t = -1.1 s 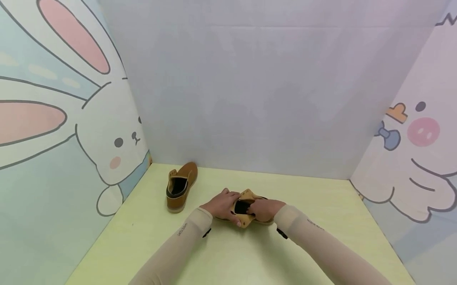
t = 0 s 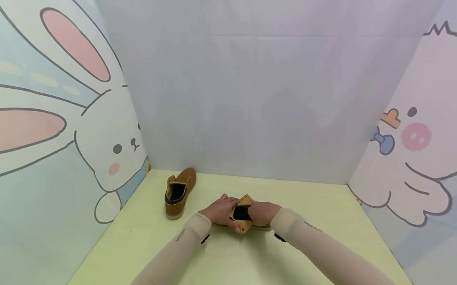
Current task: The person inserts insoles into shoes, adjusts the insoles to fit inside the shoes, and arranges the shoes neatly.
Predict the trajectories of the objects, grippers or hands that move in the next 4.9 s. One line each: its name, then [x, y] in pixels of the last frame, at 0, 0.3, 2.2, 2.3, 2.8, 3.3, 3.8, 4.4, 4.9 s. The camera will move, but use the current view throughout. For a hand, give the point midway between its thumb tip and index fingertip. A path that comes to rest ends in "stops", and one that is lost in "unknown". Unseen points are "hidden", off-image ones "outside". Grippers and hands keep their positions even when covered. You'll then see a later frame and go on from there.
right hand: [257, 225] [258, 224] [254, 226] [255, 225] [254, 219] [257, 205] [258, 208] stops

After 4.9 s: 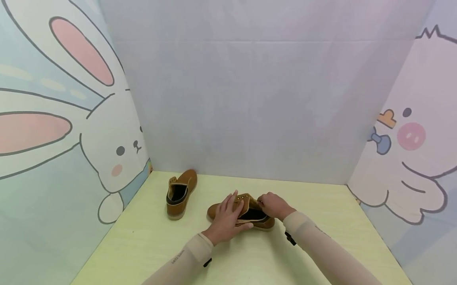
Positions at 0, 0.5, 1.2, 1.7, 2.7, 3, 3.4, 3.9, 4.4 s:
tan leather shoe: [243, 215] [244, 215] [241, 215] [241, 214] [242, 211] [232, 210] [230, 208] [231, 208] hidden
left hand: [247, 215] [242, 213] [243, 214] [242, 214] [229, 198] [222, 199] [228, 198] [231, 203] unknown
right hand: [261, 209] [253, 200] [245, 203] [249, 199] [257, 212] [242, 218] [238, 219] [246, 224] unknown

